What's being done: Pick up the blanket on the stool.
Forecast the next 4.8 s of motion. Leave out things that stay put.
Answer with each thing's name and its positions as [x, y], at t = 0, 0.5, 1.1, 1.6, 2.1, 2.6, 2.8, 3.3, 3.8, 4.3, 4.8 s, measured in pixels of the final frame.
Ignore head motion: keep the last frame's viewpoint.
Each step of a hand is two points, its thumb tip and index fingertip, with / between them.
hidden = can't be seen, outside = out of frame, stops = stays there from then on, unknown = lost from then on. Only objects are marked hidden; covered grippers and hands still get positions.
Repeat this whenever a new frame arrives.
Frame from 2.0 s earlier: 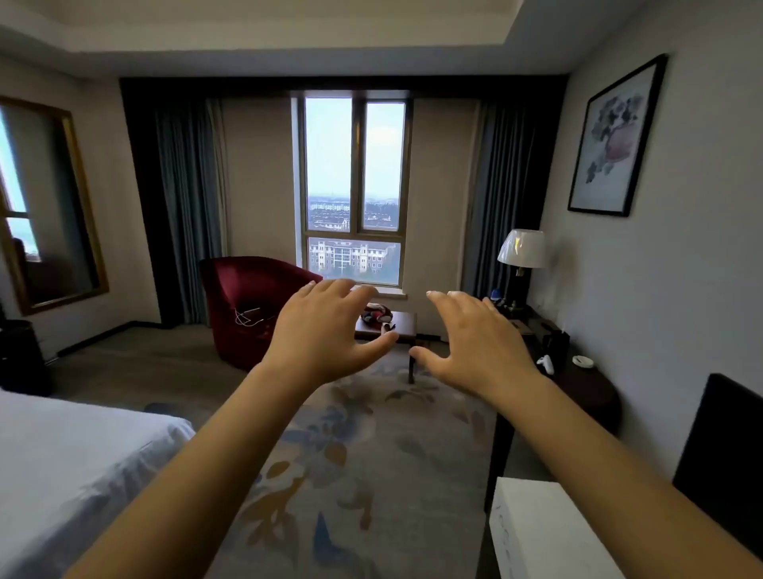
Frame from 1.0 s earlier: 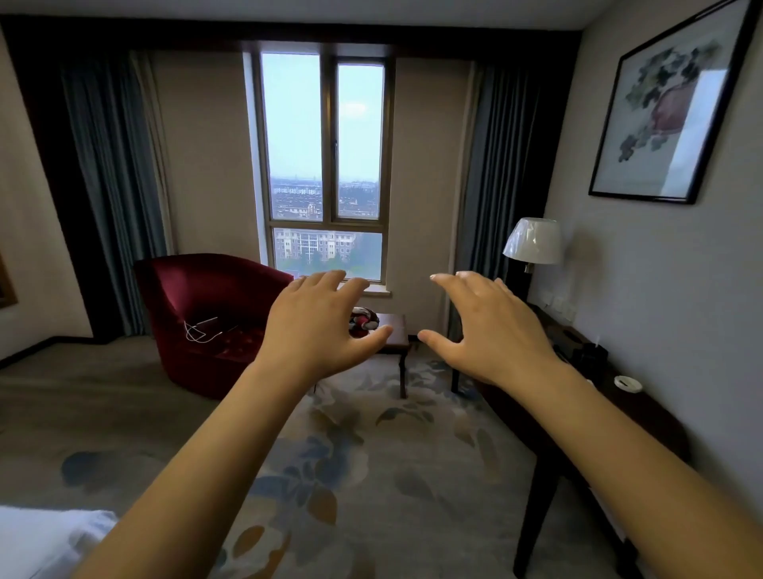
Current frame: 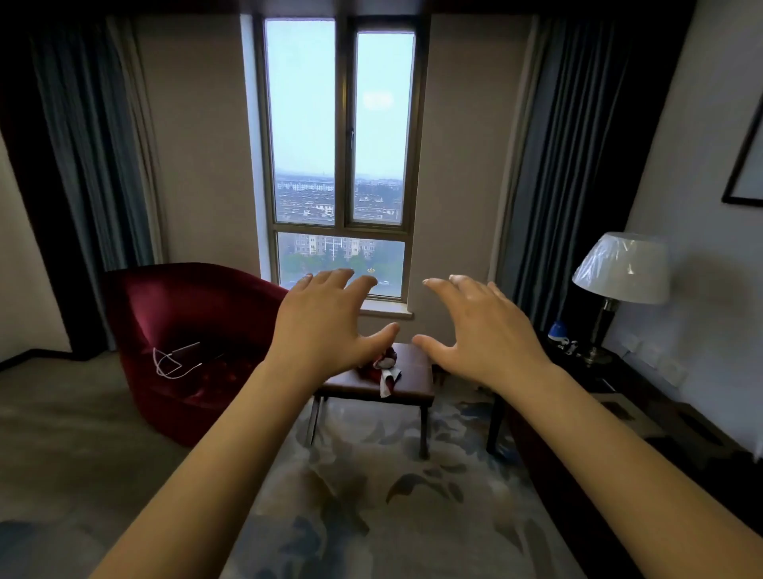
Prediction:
left hand: [393, 324]/[372, 282] [386, 258]/[377, 235] [396, 231]/[386, 219] [389, 223]/[382, 214] [388, 220]/[382, 213] [389, 219]/[383, 212] [388, 230]/[383, 224] [384, 272]/[381, 270] [381, 319]/[378, 317] [372, 354]/[376, 339] [362, 361]/[371, 348]
right hand: [411, 336]/[425, 276] [406, 264]/[419, 231] [407, 237]/[413, 218] [401, 225]/[407, 209] [398, 221]/[403, 208] [398, 220]/[402, 208] [396, 231]/[399, 220] [393, 277]/[396, 268] [389, 321]/[390, 314] [385, 362]/[383, 341] [384, 361]/[380, 347]

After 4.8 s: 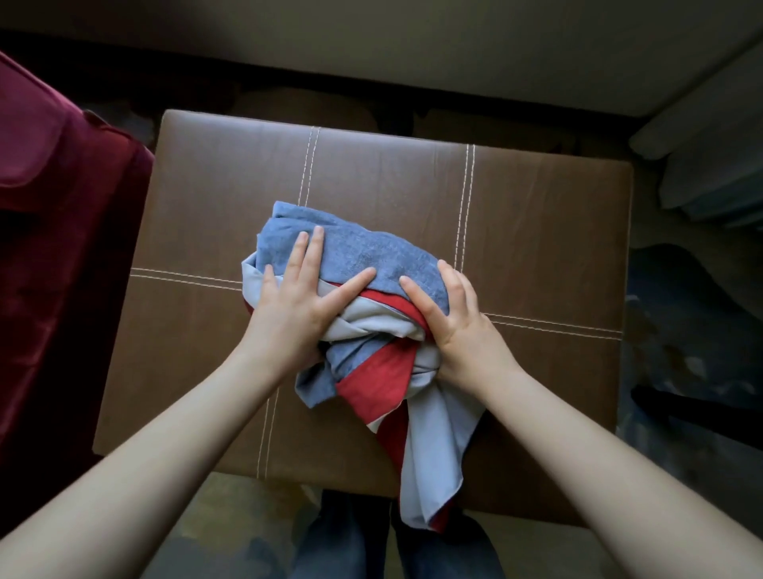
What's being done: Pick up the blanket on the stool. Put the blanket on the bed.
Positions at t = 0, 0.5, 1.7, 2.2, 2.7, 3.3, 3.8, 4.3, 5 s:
blue, red and white blanket: [367, 322] [367, 315] [373, 306] [372, 284] outside hidden hidden hidden hidden
left hand: [324, 334]/[363, 265] [333, 315]/[360, 245] [316, 294]/[365, 243] [297, 264]/[336, 217] unknown
right hand: [425, 336]/[410, 275] [420, 334]/[408, 273] [449, 320]/[420, 269] [465, 296]/[429, 231] unknown

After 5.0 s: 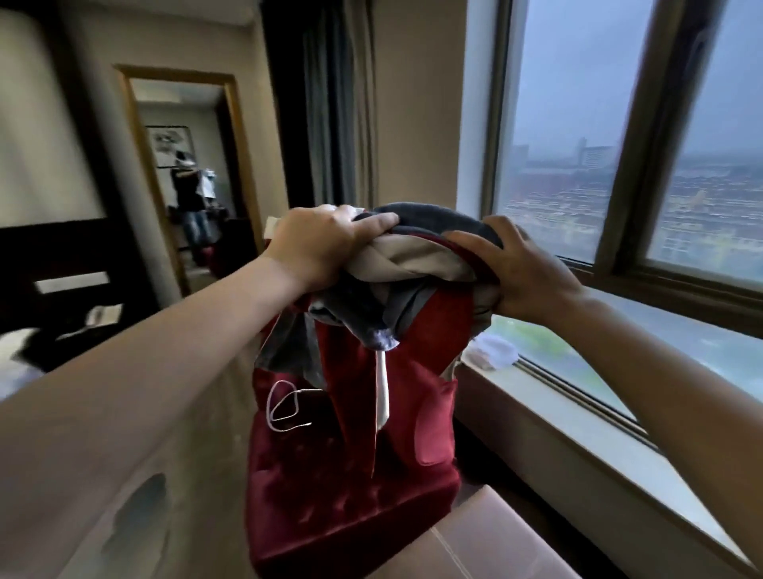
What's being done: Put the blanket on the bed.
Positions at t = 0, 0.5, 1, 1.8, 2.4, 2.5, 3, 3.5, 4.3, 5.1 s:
blue, red and white blanket: [387, 286] [98, 293] outside outside hidden hidden hidden hidden hidden hidden
left hand: [361, 245]/[392, 206] [38, 272]/[74, 215] outside unknown
right hand: [473, 293]/[448, 234] [205, 290]/[151, 228] outside outside unknown

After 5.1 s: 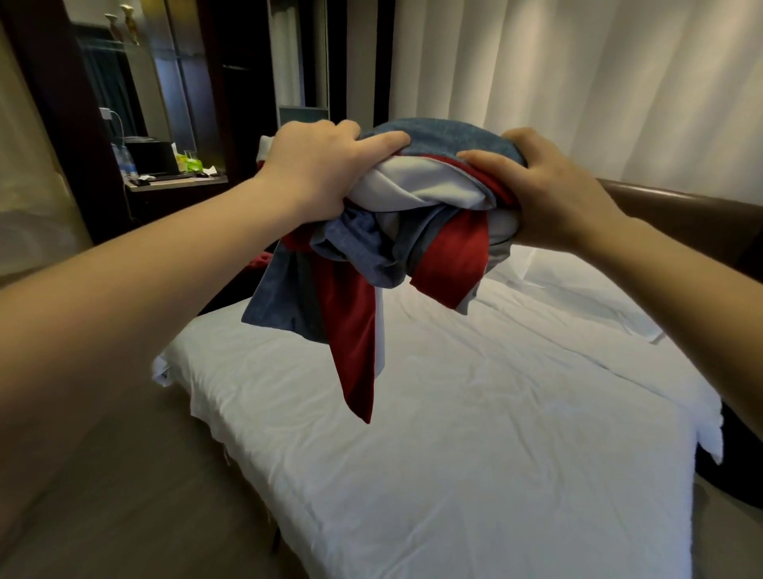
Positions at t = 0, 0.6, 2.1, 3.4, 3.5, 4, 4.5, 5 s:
blue, red and white blanket: [393, 217] [342, 186] [368, 198] [368, 316] [367, 322] [368, 355] [373, 374] [376, 383]
left hand: [339, 188]/[399, 123] [311, 165]/[350, 119] [358, 189]/[380, 159] [364, 306]/[382, 295] [363, 311]/[382, 302] [362, 342]/[378, 341] [365, 372]/[388, 362] [370, 385]/[391, 376]
right hand: [479, 227]/[464, 153] [403, 200]/[396, 142] [401, 210]/[400, 174] [386, 335]/[393, 314] [386, 342]/[391, 320] [387, 380]/[387, 357] [395, 411]/[395, 382] [397, 426]/[402, 397]

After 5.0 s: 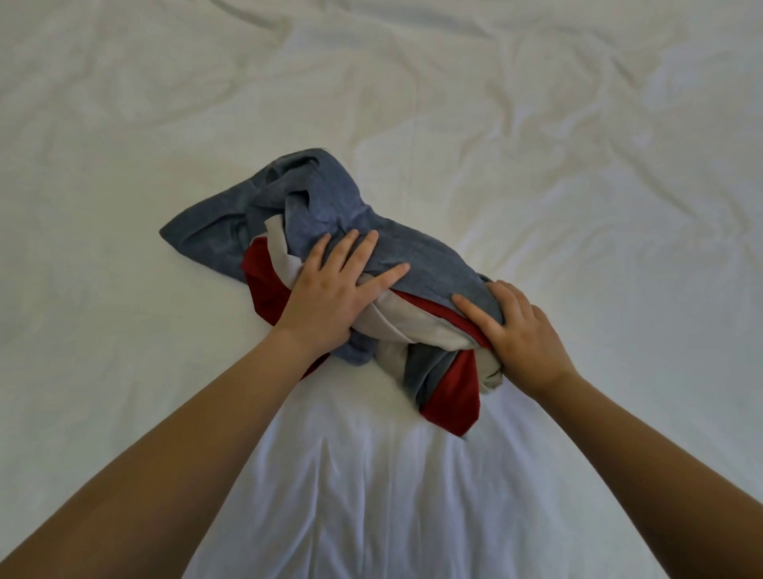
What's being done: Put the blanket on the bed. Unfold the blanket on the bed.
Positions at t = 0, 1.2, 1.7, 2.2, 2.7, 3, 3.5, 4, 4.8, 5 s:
blue, red and white blanket: [370, 293] [329, 276] [305, 262] [275, 311] [298, 289] [307, 292] [324, 298] [345, 290] [451, 263] [452, 262]
left hand: [364, 312]/[398, 258] [240, 255]/[256, 205] [210, 237]/[204, 252] [60, 291]/[74, 301] [165, 258]/[174, 227] [239, 266]/[237, 235] [242, 296]/[231, 306] [301, 192]/[300, 159] [534, 234]/[551, 225] [536, 222]/[538, 214]
right hand: [482, 346]/[461, 292] [288, 284]/[298, 221] [289, 283]/[278, 274] [150, 320]/[140, 310] [228, 284]/[240, 233] [280, 271]/[278, 252] [395, 210]/[390, 209] [392, 218]/[388, 215] [655, 273]/[631, 259] [639, 274]/[621, 251]

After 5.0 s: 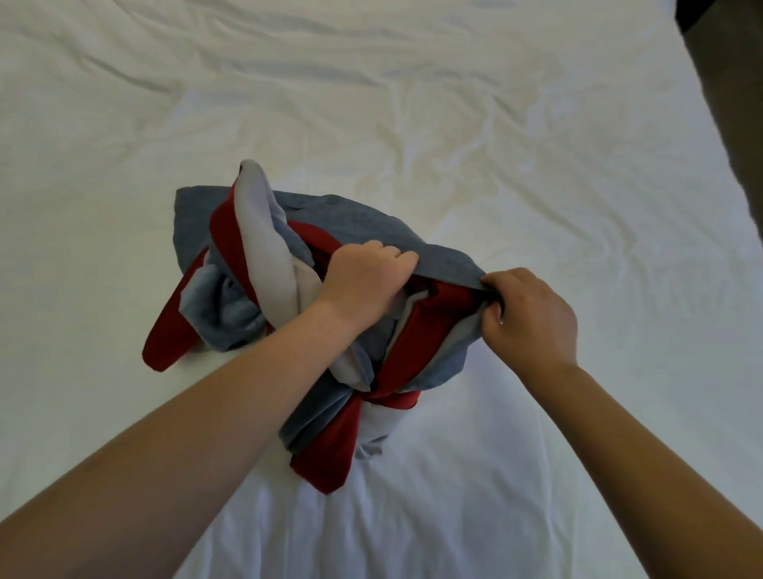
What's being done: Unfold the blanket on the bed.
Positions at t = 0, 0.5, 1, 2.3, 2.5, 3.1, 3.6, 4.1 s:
blue, red and white blanket: [322, 304] [320, 316] [314, 314] [92, 319] [100, 331] [176, 321] [216, 298] [282, 297]
left hand: [396, 260]/[404, 251] [233, 257]/[236, 219] [238, 304]/[224, 237] outside [24, 298]/[44, 284] [185, 251]/[197, 199] [258, 212]/[274, 165] [376, 260]/[409, 224]
right hand: [496, 301]/[482, 280] [266, 325]/[292, 262] [288, 325]/[257, 272] [91, 374]/[92, 335] [143, 305]/[145, 280] [272, 248]/[257, 220] [384, 250]/[369, 221] [464, 327]/[473, 322]

